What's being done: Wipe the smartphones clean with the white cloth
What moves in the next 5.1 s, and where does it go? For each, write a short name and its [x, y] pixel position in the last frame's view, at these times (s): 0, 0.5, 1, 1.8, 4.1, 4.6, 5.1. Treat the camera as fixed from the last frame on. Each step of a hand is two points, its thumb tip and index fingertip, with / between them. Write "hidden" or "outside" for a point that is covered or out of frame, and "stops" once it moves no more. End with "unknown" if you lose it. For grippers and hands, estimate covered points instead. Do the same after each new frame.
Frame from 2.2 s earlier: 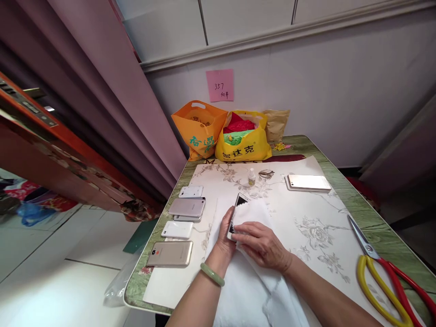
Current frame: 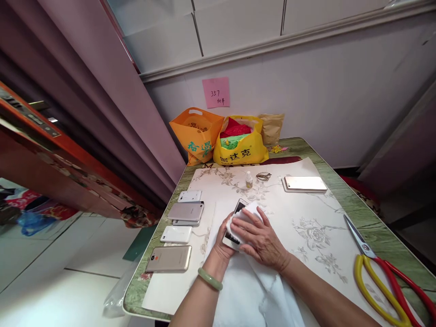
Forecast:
white smartphone with black screen: [234, 224] [235, 222] [235, 226] [235, 221] [236, 227] [237, 221] [238, 216]
right hand: [239, 248]/[231, 226] [242, 257]/[234, 241] [240, 238]/[237, 213] [257, 223]/[249, 224] [249, 229]/[240, 219] [243, 244]/[233, 241] [246, 237]/[235, 230]

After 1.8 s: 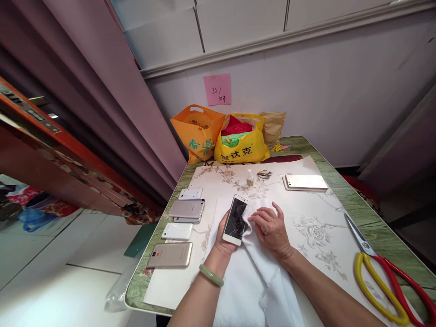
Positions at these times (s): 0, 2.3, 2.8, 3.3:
right hand: [258, 220]/[250, 221] [250, 226]/[241, 216] [244, 241]/[234, 238] [247, 234]/[236, 227]

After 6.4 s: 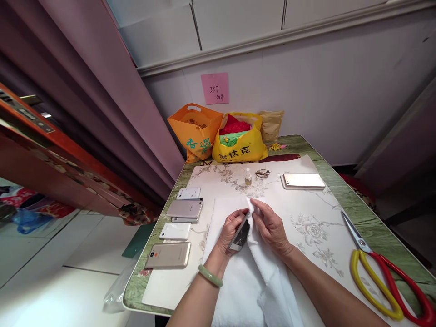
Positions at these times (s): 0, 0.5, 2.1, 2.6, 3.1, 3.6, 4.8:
white smartphone with black screen: [240, 233] hidden [236, 221] [234, 224] [235, 221] [236, 217] [238, 218]
right hand: [256, 215]/[252, 201] [249, 223]/[245, 209] [252, 221]/[245, 206] [249, 224]/[237, 216] [245, 235]/[233, 228] [242, 239]/[234, 235] [244, 233]/[234, 226]

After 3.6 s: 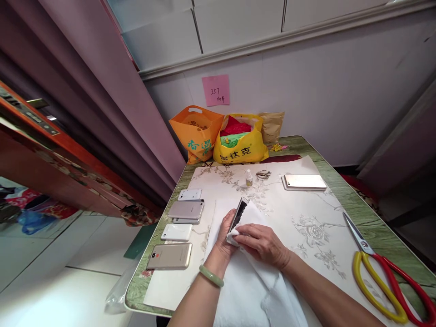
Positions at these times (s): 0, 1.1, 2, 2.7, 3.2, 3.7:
white smartphone with black screen: [237, 218] [239, 219] [236, 225] [235, 225] [234, 226] [237, 221]
right hand: [243, 240]/[235, 236] [245, 234]/[235, 227] [243, 235]/[248, 232] [253, 221]/[250, 220] [251, 222]/[247, 207] [246, 232]/[238, 223]

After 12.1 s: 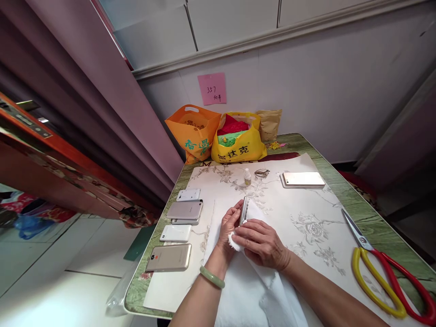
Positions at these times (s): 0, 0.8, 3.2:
white smartphone with black screen: [244, 213] [244, 228] [235, 216]
white cloth: [255, 276] [256, 267] [251, 278]
left hand: [241, 211]/[241, 206] [245, 217]/[243, 223] [230, 206]/[234, 207]
right hand: [246, 246]/[234, 238] [261, 215]/[252, 205] [242, 245]/[240, 246]

